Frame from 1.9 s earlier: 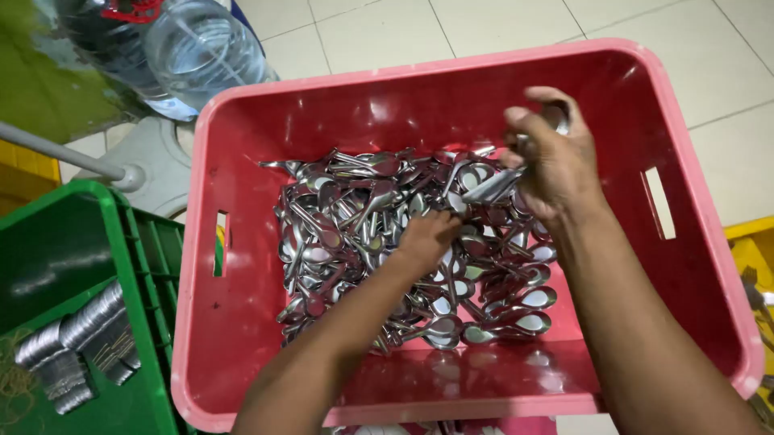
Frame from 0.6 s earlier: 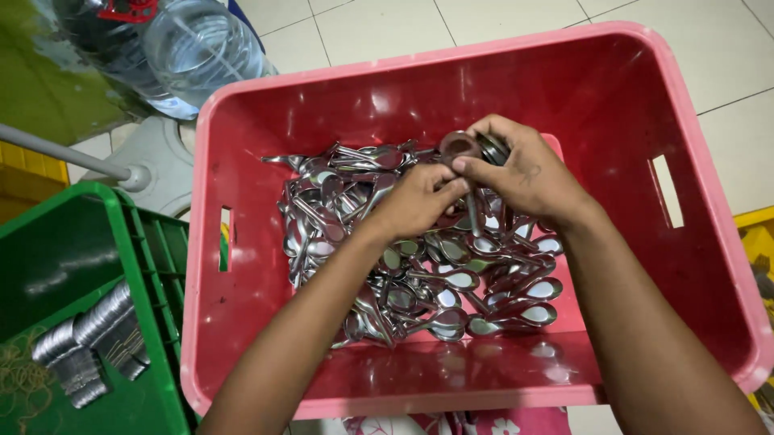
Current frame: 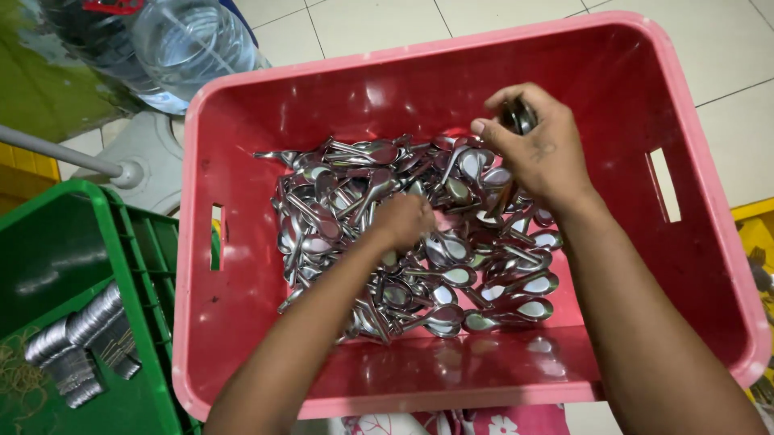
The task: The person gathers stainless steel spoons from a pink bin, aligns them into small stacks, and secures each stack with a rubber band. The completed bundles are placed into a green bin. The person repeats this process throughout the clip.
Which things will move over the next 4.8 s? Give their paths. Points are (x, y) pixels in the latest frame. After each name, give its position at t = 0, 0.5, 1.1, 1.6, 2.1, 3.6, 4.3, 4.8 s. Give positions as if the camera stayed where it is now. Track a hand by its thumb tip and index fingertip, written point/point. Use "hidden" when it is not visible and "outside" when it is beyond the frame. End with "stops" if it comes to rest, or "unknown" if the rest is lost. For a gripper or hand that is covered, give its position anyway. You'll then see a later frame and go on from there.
stack of steel spoons: (518, 123) (525, 127) (527, 132) (506, 132) (488, 137) (524, 129) (532, 136) (523, 133)
steel spoon: hidden hidden (449, 189) (463, 121) (466, 125) hidden hidden hidden
left hand: (431, 221)/(426, 230) (481, 184)/(481, 154) (433, 196)/(424, 196) (459, 158)/(456, 169) (454, 162)/(446, 211) (435, 154)/(435, 163) (446, 257)/(442, 236) (453, 231)/(445, 230)
right hand: (477, 125)/(489, 110) (526, 114)/(536, 79) (497, 114)/(513, 109) (466, 124)/(484, 98) (480, 120)/(476, 100) (482, 121)/(503, 109) (528, 89)/(529, 72) (488, 121)/(498, 105)

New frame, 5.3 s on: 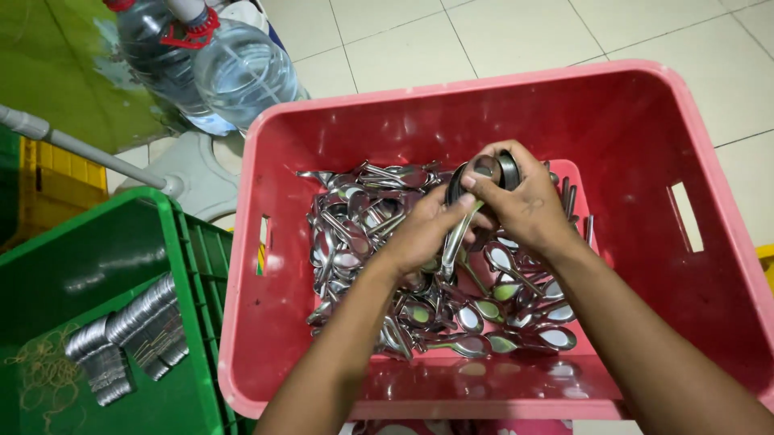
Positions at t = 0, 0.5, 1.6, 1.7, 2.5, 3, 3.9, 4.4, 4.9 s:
stack of steel spoons: (497, 176) (526, 167) (501, 173) (516, 172) (524, 175) (517, 179) (544, 161) (555, 159) (530, 165)
small bunch of steel spoons: (457, 217) (449, 190) (458, 220) (454, 225) hidden hidden hidden hidden hidden
left hand: (468, 196)/(473, 192) (457, 196)/(456, 189) (466, 202)/(467, 217) (456, 187)/(483, 203) (484, 250)/(473, 255) (465, 205)/(466, 200) (451, 211)/(438, 210) (460, 196)/(457, 203) (433, 213)/(434, 218)
right hand: (459, 182)/(474, 158) (521, 141)/(531, 122) (471, 183)/(481, 154) (503, 164)/(504, 136) (525, 142)/(536, 118) (485, 205)/(498, 167) (502, 168)/(524, 146) (545, 149)/(570, 105) (498, 169)/(507, 148)

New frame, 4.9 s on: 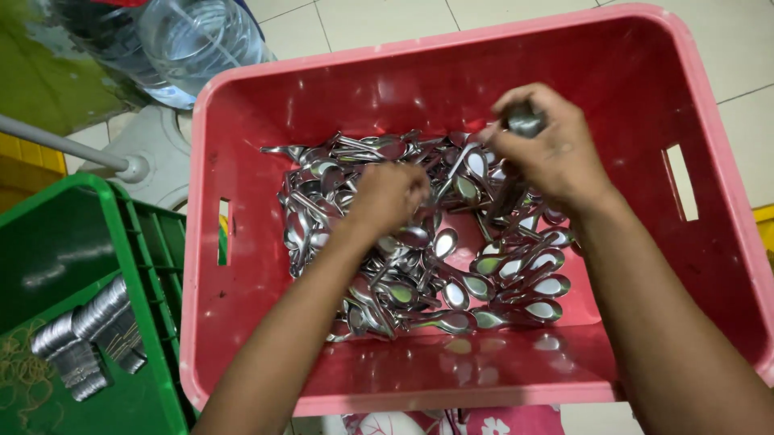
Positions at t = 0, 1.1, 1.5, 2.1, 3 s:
stack of steel spoons: (521, 129) (526, 132) (531, 137) (462, 223) (195, 376)
steel spoon: hidden (453, 136) (511, 139) hidden hidden
left hand: (419, 188)/(421, 193) (454, 172)/(471, 180) (464, 166)/(467, 223) (440, 280)/(446, 276) (229, 420)/(264, 394)
right hand: (485, 136)/(495, 111) (481, 140)/(506, 108) (527, 127)/(531, 80) (476, 172)/(472, 141) (167, 380)/(126, 359)

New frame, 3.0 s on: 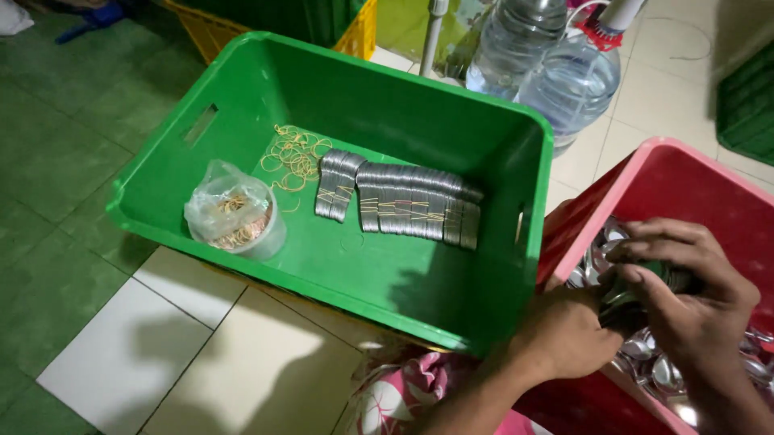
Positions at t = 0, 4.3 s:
stack of steel spoons: (635, 290) (617, 296)
left hand: (615, 331)/(605, 334) (460, 168)/(460, 148)
right hand: (622, 276)/(642, 249) (618, 305)/(613, 285)

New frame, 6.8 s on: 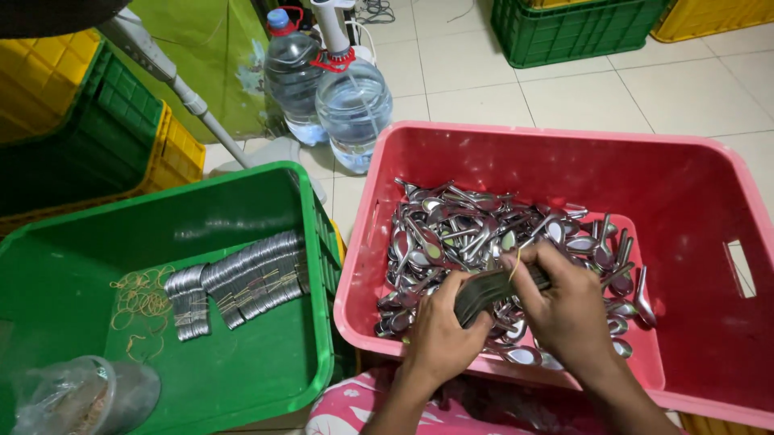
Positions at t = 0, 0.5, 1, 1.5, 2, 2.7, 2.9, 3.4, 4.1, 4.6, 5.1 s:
stack of steel spoons: (493, 290) (494, 320) (431, 267) (483, 298) (448, 289) (439, 304) (482, 315) (493, 317) (457, 308) (475, 315) (454, 323)
yellow rubber band: (515, 263) (503, 306) (470, 312) (519, 313) (453, 293) (500, 348) (496, 318) (496, 313) (469, 313) (494, 309) (491, 337)
left hand: (479, 318)/(478, 287) (482, 327)/(482, 315) (453, 293)/(453, 287) (471, 316)/(468, 293) (449, 315)/(449, 292) (461, 317)/(462, 313) (465, 332)/(461, 301) (482, 339)/(472, 316) (468, 320)/(473, 308) (450, 307)/(441, 299) (438, 340)/(401, 279)
right hand: (508, 267)/(512, 271) (505, 315)/(510, 307) (582, 410)/outside (497, 332)/(503, 240) (537, 345)/(511, 334) (551, 346)/(541, 299) (553, 322)/(527, 256) (541, 336)/(529, 330) (546, 363)/(512, 351) (527, 336)/(506, 291) (486, 351)/(476, 329)

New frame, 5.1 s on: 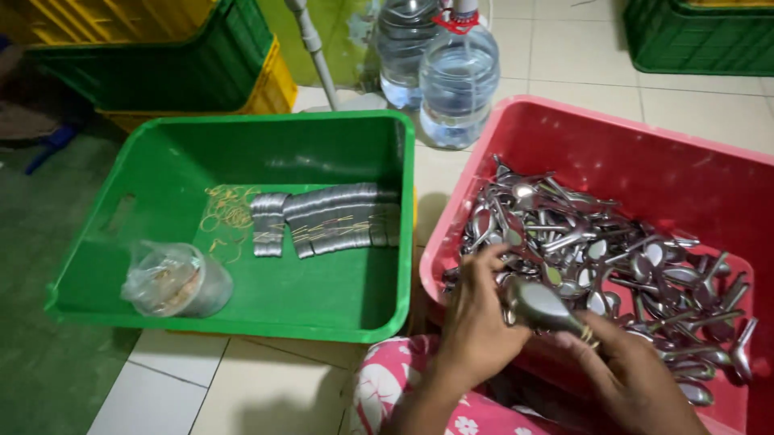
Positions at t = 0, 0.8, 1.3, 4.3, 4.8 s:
stack of steel spoons: (544, 311) (342, 250) (358, 284) hidden hidden
steel spoon: hidden hidden hidden (693, 292) (708, 303)
left hand: (527, 321)/(508, 251) (335, 242)/(344, 235) (351, 281)/(358, 264) unknown
right hand: (567, 347)/(558, 324) (538, 384)/(519, 347) (524, 391)/(514, 344) (704, 322)/(690, 302) (706, 297)/(712, 296)

